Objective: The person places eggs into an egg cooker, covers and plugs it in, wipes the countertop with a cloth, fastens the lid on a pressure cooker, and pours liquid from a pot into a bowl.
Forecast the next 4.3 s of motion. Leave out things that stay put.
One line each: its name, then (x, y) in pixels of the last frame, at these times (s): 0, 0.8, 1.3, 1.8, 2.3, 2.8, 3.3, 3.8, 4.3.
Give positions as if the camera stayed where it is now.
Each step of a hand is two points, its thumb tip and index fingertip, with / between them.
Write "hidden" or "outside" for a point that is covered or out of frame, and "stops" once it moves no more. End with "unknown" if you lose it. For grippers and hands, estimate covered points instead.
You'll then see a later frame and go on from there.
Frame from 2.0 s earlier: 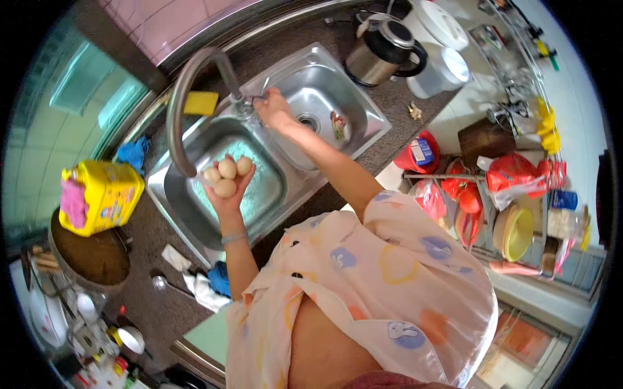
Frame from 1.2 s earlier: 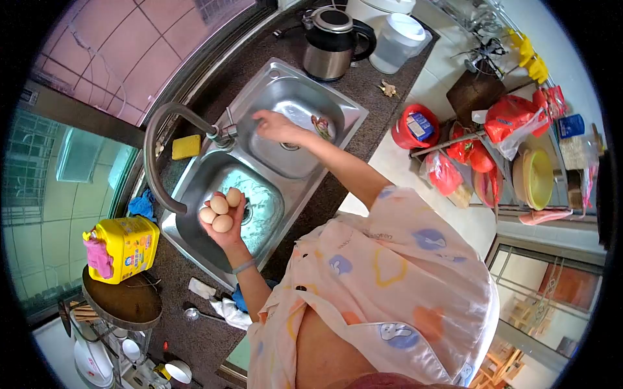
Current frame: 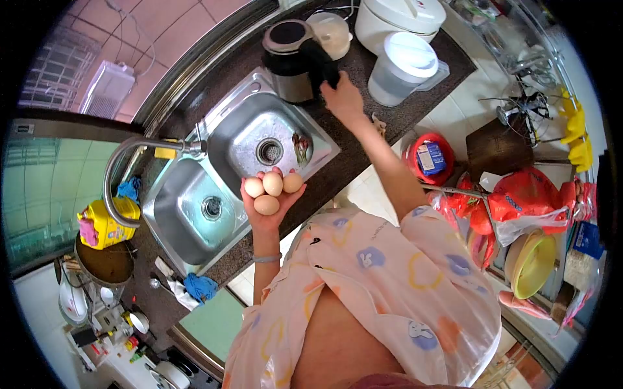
steel and black kettle: (295, 61) (269, 48) stops
clear pitcher with white lid: (404, 68) (404, 68) (404, 68) (405, 65) (428, 65) (434, 60) stops
brown egg: (292, 183) (282, 172) (300, 150) (353, 114) (369, 113) (353, 117) (340, 123) (332, 117) (328, 113)
brown egg: (273, 183) (262, 172) (280, 149) (334, 114) (352, 113) (334, 117) (321, 123) (313, 118) (310, 115)
brown egg: (254, 187) (244, 175) (262, 150) (316, 116) (334, 116) (315, 120) (301, 126) (294, 122) (291, 120)
brown egg: (267, 204) (256, 193) (272, 169) (330, 134) (349, 133) (328, 137) (316, 144) (307, 139) (306, 135)
left hand: (244, 179)/(258, 178) (235, 166)/(249, 166) (253, 141)/(269, 142) (303, 111)/(322, 108) (324, 111)/(341, 106) (305, 114)/(323, 109) (290, 121)/(310, 115) (283, 118)/(300, 111) (280, 116)/(296, 108)
right hand: (323, 85)/(338, 76) (299, 60)/(313, 55) (427, 92)/(438, 88) (436, 75)/(438, 73) (454, 71)/(453, 66) (431, 109)/(430, 111) (348, 38)/(347, 43) (349, 39)/(348, 46) (305, 7)/(316, 10)

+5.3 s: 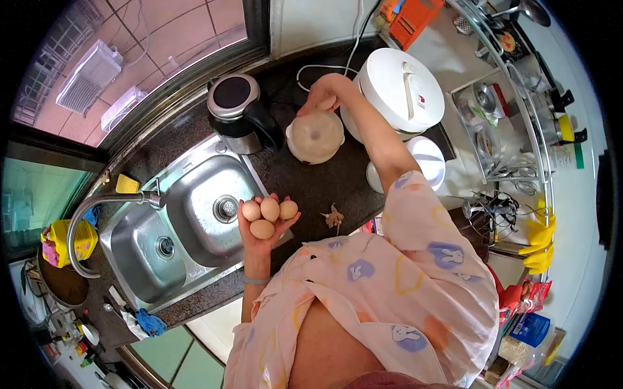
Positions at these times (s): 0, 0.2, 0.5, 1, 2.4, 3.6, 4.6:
clear domed egg cooker lid: (316, 133) (319, 141) (315, 144) (319, 146) (289, 224) stops
brown egg: (288, 209) (289, 213) (288, 220) (282, 226) (271, 221) (279, 215) (303, 189)
brown egg: (270, 209) (271, 211) (271, 217) (264, 222) (253, 219) (262, 211) (286, 185)
brown egg: (251, 210) (251, 213) (251, 217) (245, 223) (235, 222) (243, 212) (266, 186)
brown egg: (262, 229) (262, 231) (262, 237) (255, 242) (246, 239) (253, 232) (276, 206)
left hand: (241, 201)/(257, 202) (243, 204)/(258, 205) (243, 208)/(258, 211) (236, 214)/(252, 217) (227, 213)/(239, 214) (235, 202)/(248, 206) (257, 178)/(274, 176)
right hand: (299, 116)/(315, 111) (302, 127)/(318, 116) (313, 160)/(313, 110) (325, 152)/(335, 107) (303, 189)/(314, 159) (328, 133)/(325, 121) (305, 195)/(307, 179)

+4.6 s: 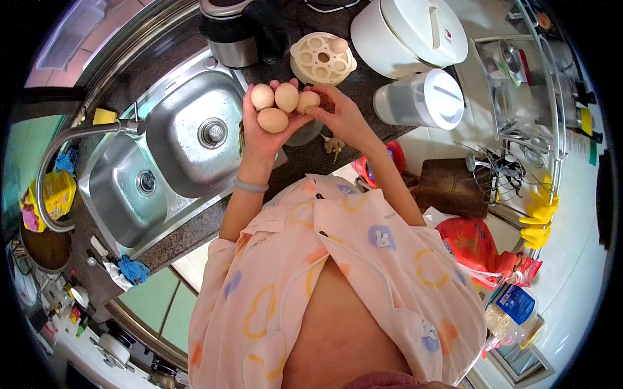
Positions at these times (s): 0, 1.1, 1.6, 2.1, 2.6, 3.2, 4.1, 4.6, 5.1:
brown egg: (308, 101) (342, 62) stops
brown egg: (286, 96) (290, 99) (298, 98) (331, 70) (323, 68) stops
brown egg: (262, 96) (266, 96) (275, 95) (254, 94) (258, 94) (284, 94) (317, 39) stops
brown egg: (273, 120) (275, 120) (283, 119) (265, 116) (264, 121) (281, 124) (272, 110) (289, 101) (300, 91)
left hand: (252, 88)/(273, 84) (259, 86)/(277, 88) (263, 84)/(285, 88) (242, 84)/(265, 85) (245, 87)/(271, 85) (270, 86)/(290, 91) (256, 87)/(277, 90) (284, 93)/(296, 80) (295, 82)/(303, 77)
right hand: (308, 109)/(310, 93) (341, 70)/(352, 59) (298, 107)/(304, 89) (326, 78)/(341, 63) (322, 77)/(331, 62) (287, 96)/(285, 77) (318, 42)/(320, 29) (292, 106)/(293, 86) (299, 107)/(307, 80)

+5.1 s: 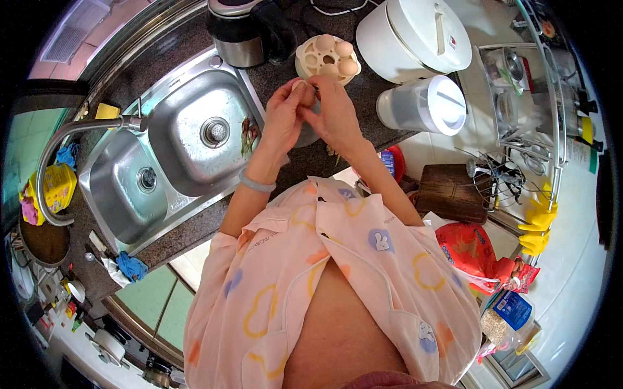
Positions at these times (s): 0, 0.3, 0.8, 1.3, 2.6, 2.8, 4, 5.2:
clear domed egg cooker lid: (306, 133) (306, 133) (306, 133) (306, 133) (340, 64) (335, 54) (331, 59) (331, 59)
brown egg: (305, 93) (319, 81) (313, 56) (312, 53) hidden hidden hidden hidden
left hand: (300, 83)/(308, 79) (305, 77)/(312, 79) (268, 98)/(269, 94) (259, 112)/(261, 108) (261, 114)/(265, 111) stops
right hand: (304, 109)/(312, 82) (315, 93)/(322, 69) (313, 64)/(314, 45) (313, 62)/(311, 45) (370, 59)/(365, 50) (357, 41)/(355, 36) outside (292, 20)/(291, 12)

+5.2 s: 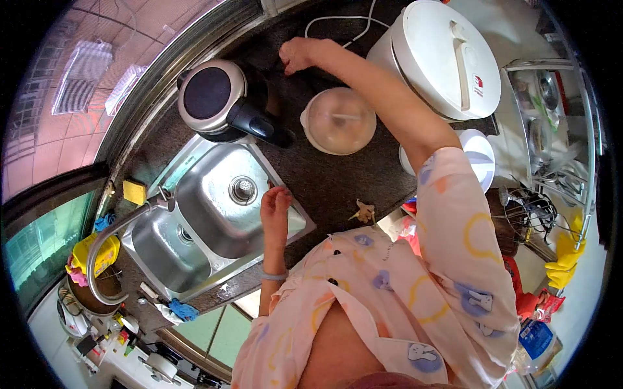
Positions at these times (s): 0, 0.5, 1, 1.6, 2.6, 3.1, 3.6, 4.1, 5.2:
black power plug with cord: (280, 64) (253, 5) outside outside outside outside stops
left hand: (280, 193)/(283, 189) (278, 195)/(280, 190) (280, 198)/(282, 191) outside outside outside outside outside outside
right hand: (289, 71)/(286, 60) (297, 22)/(297, 18) unknown

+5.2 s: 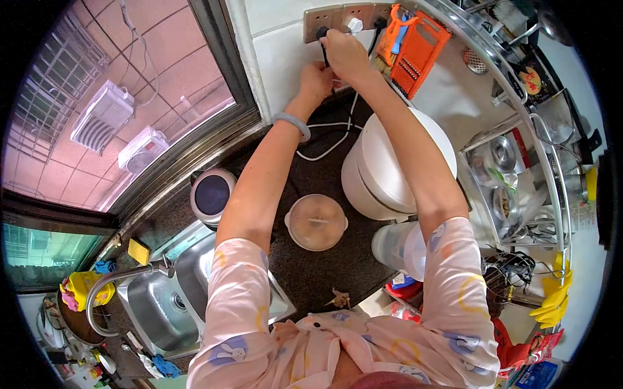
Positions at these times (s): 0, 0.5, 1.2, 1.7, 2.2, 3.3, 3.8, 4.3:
white cloth: (150, 366) (150, 366) (150, 366) (150, 366) (150, 366) (150, 366) (146, 361) (133, 355)
left hand: (333, 67)/(339, 73) (336, 71)/(328, 72) (249, 247)/(240, 218) (216, 296)/(209, 278) (240, 305)/(231, 294) (191, 376)/(182, 375) (154, 366)/(144, 366) (127, 362)/(129, 356)
right hand: (321, 39)/(331, 42) (323, 42)/(326, 41) (333, 44)/(333, 36) (331, 39)/(329, 34) (333, 84)/(333, 61) (250, 352)/(241, 345) (201, 348)/(199, 339) (171, 273)/(178, 263)

